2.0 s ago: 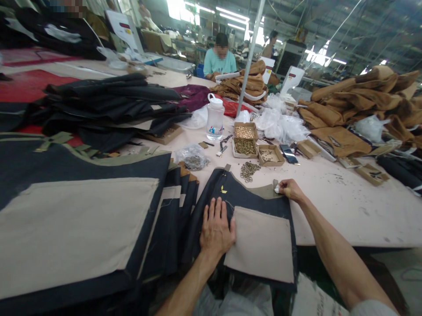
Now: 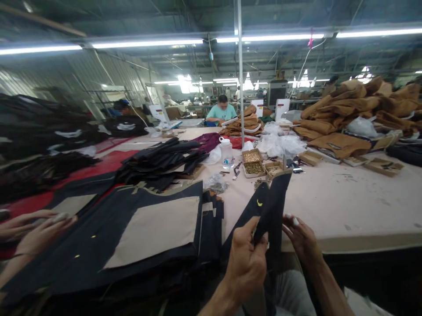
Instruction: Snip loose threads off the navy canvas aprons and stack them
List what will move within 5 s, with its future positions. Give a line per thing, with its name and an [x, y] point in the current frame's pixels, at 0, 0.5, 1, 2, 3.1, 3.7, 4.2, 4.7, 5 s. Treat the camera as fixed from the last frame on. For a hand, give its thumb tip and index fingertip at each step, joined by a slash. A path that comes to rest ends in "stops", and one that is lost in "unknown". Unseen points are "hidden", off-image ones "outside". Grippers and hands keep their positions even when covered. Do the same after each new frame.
navy canvas apron with beige pocket: [262, 224] [267, 220] [266, 233] stops
left hand: [268, 234]/[274, 229] [240, 204]/[238, 195] [251, 218]/[249, 208] [246, 219]/[242, 209] stops
right hand: [297, 222]/[290, 217] [308, 222]/[305, 216] [287, 218]/[285, 205] [273, 184]/[272, 185] [288, 199]/[289, 200] [287, 198]/[289, 199] [286, 200]/[290, 195] [278, 186]/[281, 186] [274, 182]/[273, 183]

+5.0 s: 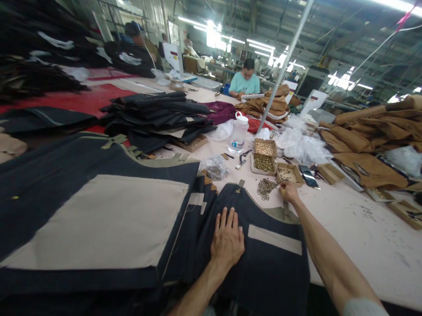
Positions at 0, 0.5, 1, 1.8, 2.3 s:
right hand: [281, 188]/[279, 188] [281, 190]/[280, 190] [291, 217]/[292, 219] [287, 215]/[294, 213] [286, 215]/[292, 210]

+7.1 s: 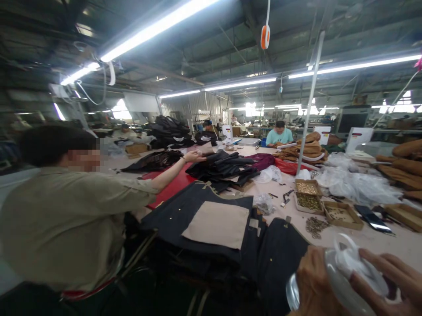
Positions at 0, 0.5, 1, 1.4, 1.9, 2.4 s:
clear plastic water bottle with white lid: hidden [326, 288] [328, 293] [342, 307] [344, 303] [344, 307]

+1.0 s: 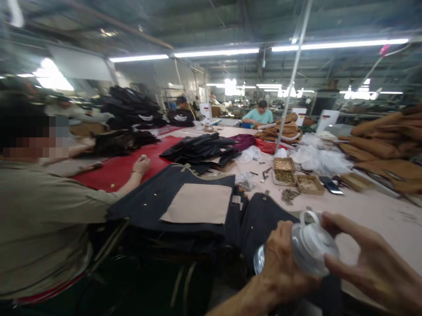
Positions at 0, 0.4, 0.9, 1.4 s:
clear plastic water bottle with white lid: [300, 252] [312, 261] stops
left hand: [323, 268]/[308, 242] [332, 290]/[314, 228] [333, 292]/[298, 210] [330, 289]/[297, 212]
right hand: [335, 257]/[321, 226] [346, 263]/[328, 210] [346, 270]/[329, 216] [345, 269]/[333, 219]

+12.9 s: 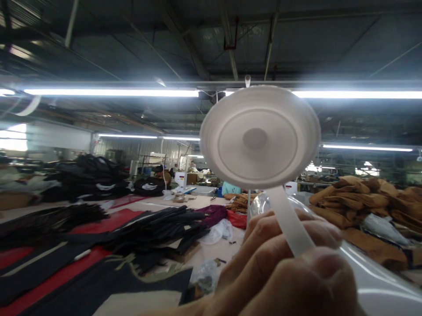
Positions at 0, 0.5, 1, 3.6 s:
clear plastic water bottle with white lid: hidden [282, 287] outside [234, 229]

